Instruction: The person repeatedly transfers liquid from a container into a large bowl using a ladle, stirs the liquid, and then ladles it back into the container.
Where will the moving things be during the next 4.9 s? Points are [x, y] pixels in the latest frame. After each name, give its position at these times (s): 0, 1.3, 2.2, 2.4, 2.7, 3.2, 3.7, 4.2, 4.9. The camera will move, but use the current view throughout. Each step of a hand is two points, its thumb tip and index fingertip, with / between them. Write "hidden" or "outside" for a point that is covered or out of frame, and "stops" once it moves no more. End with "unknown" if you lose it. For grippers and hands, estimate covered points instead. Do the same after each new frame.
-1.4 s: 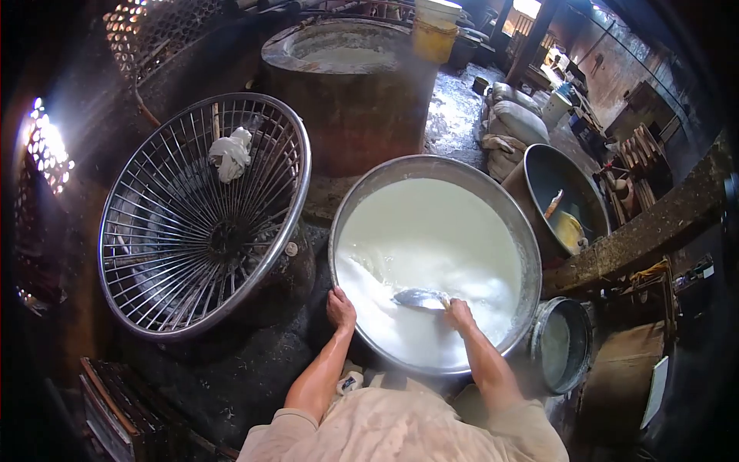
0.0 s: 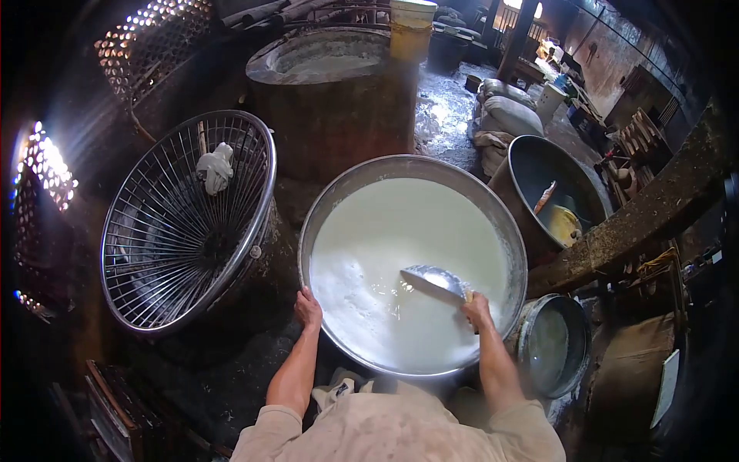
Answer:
metal ladle with short handle: [434, 283] [355, 218] [423, 322] [442, 334] [473, 308] [446, 277] [389, 303] [353, 297] [372, 262]
right hand: [468, 302]/[468, 299] [391, 234]/[394, 223] [451, 334]/[453, 331] [482, 343]/[481, 336] [522, 322]/[521, 311] [478, 293]/[479, 289] [421, 328]/[424, 323] [395, 332]/[401, 320] [406, 268]/[407, 267]

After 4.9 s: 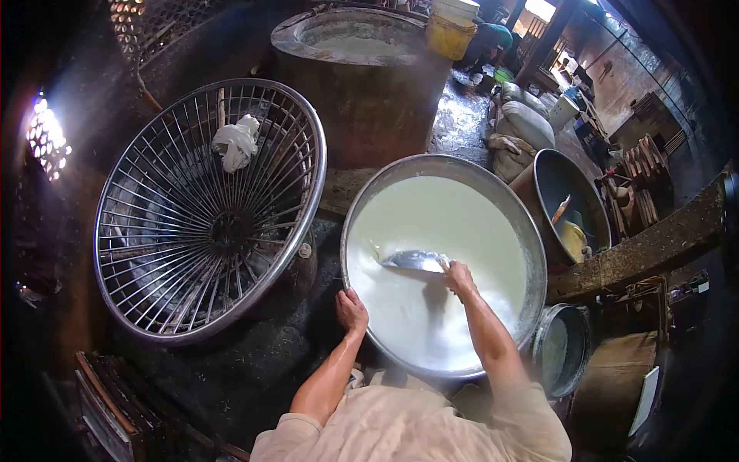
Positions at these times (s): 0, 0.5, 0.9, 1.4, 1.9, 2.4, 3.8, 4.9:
metal ladle with short handle: [415, 263] [445, 317] [489, 337] [499, 265] [443, 297] [402, 314] [453, 324] [579, 374]
right hand: [449, 272]/[449, 271] [469, 328]/[471, 324] [529, 350]/[528, 341] [525, 287]/[525, 282] [472, 319]/[474, 314] [437, 345]/[442, 336] [480, 336]/[480, 333] [620, 389]/[623, 374]

